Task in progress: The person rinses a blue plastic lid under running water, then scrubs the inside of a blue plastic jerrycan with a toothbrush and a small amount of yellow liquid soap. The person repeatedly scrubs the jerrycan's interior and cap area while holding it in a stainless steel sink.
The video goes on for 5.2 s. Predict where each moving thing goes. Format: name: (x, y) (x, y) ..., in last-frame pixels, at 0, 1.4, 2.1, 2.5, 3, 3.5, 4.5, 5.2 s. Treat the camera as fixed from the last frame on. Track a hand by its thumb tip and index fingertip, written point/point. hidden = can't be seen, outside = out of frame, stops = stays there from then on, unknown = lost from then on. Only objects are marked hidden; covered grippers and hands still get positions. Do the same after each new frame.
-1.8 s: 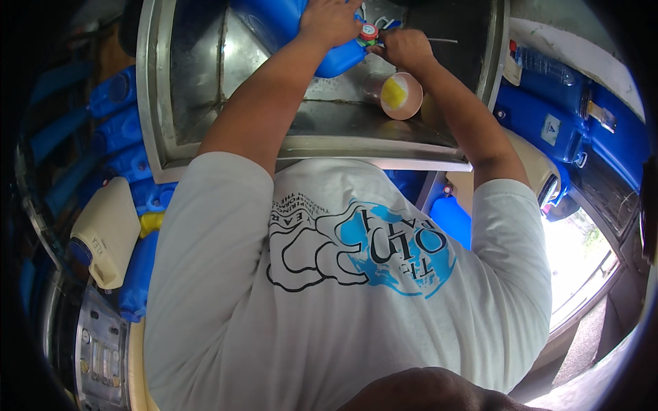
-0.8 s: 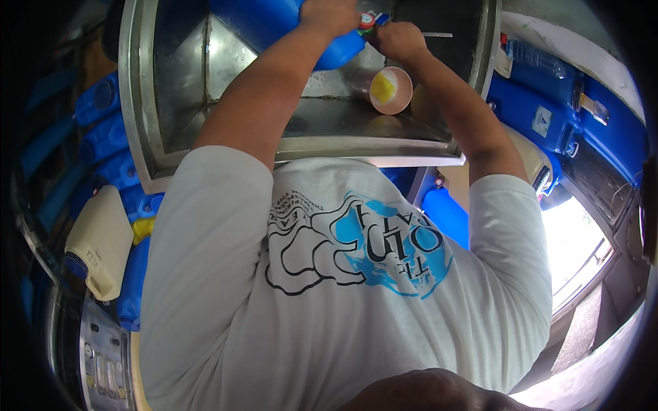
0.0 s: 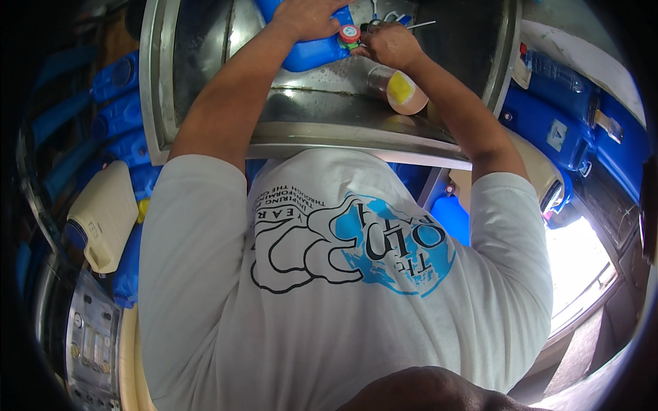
blue plastic jerrycan with red tap: (300, 23) (305, 12) (304, 10) (303, 10) (301, 21) (301, 22) (295, 22) (294, 22)
thin metal knife: (397, 31) (427, 36) (430, 33) (431, 36) (408, 38) (392, 46) stops
left hand: (336, 20)/outside (376, 16)/outside (390, 18)/outside (391, 18)/outside (352, 28)/(365, 5) (343, 25)/(359, 3) (339, 24)/(354, 2) unknown
right hand: (355, 53)/(366, 41) (378, 42)/(399, 38) (386, 39)/(405, 37) (386, 40)/(405, 37) (369, 59)/(383, 45) (351, 65)/(368, 57) stops

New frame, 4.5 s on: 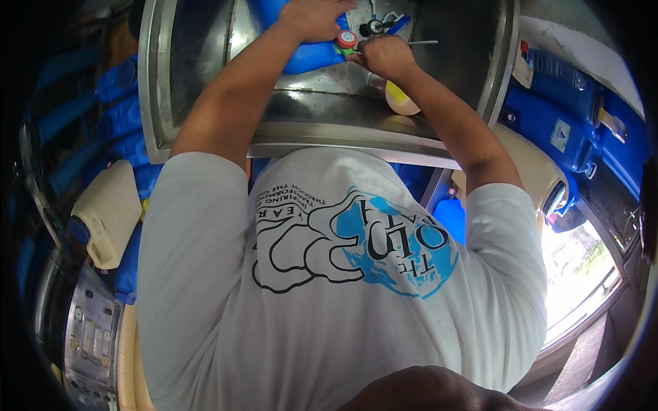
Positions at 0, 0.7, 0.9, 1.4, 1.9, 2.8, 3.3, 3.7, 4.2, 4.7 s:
blue plastic jerrycan with red tap: (291, 23) (290, 23) (289, 23) (290, 22) (290, 20) (278, 14) (277, 22) (272, 25) (269, 20) (269, 18)
thin metal knife: (394, 45) (390, 43) (392, 41) (395, 45) (392, 50) (384, 55) (360, 55) (328, 68) stops
right hand: (349, 59)/(367, 53) (345, 61)/(368, 54) (346, 59)/(370, 53) (348, 58)/(371, 54) (345, 60)/(367, 58) (366, 53)/(365, 49) (345, 59)/(340, 58) (310, 73)/(309, 69) stops

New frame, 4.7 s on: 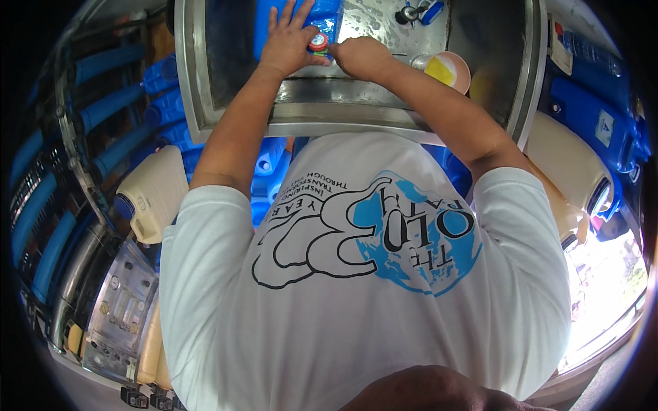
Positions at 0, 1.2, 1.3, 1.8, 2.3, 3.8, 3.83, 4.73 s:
blue plastic jerrycan with red tap: (299, 10) (299, 5) (299, 6) (297, 5) (296, 2) outside outside (339, 9)
thin metal knife: (360, 54) (370, 44) (367, 43) (371, 53) (372, 48) hidden hidden hidden
yellow sponge: (440, 71) (440, 71) (440, 71) (440, 71) (440, 71) (440, 71) (440, 71) (423, 76)
left hand: (324, 57)/(314, 34) (328, 52)/(317, 28) (326, 52)/(316, 29) (324, 49)/(315, 28) (327, 47)/(307, 20) (378, 38)/(354, 25) (376, 35)/(352, 23) (358, 6)/outside
right hand: (342, 59)/(340, 55) (346, 51)/(344, 48) (343, 51)/(341, 48) (351, 59)/(350, 58) (359, 44)/(354, 37) (518, 26)/(520, 28) (513, 23)/(516, 26) (422, 78)/(417, 72)

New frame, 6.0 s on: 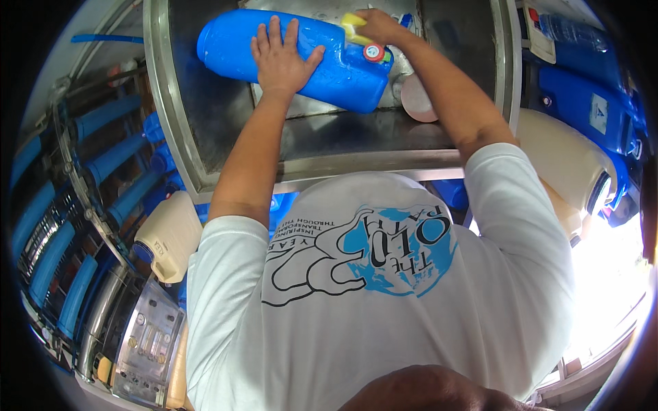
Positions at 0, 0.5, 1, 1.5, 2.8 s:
yellow sponge: (355, 28) (348, 33) (345, 25) (353, 31) (407, 62)
left hand: (321, 49)/(294, 21) (322, 48)/(294, 20) (329, 45)/(301, 16) stops
right hand: (360, 33)/(355, 24) (347, 48)/(355, 35) (356, 36)/(365, 28) (359, 43)/(371, 43) (405, 60)/(405, 58)

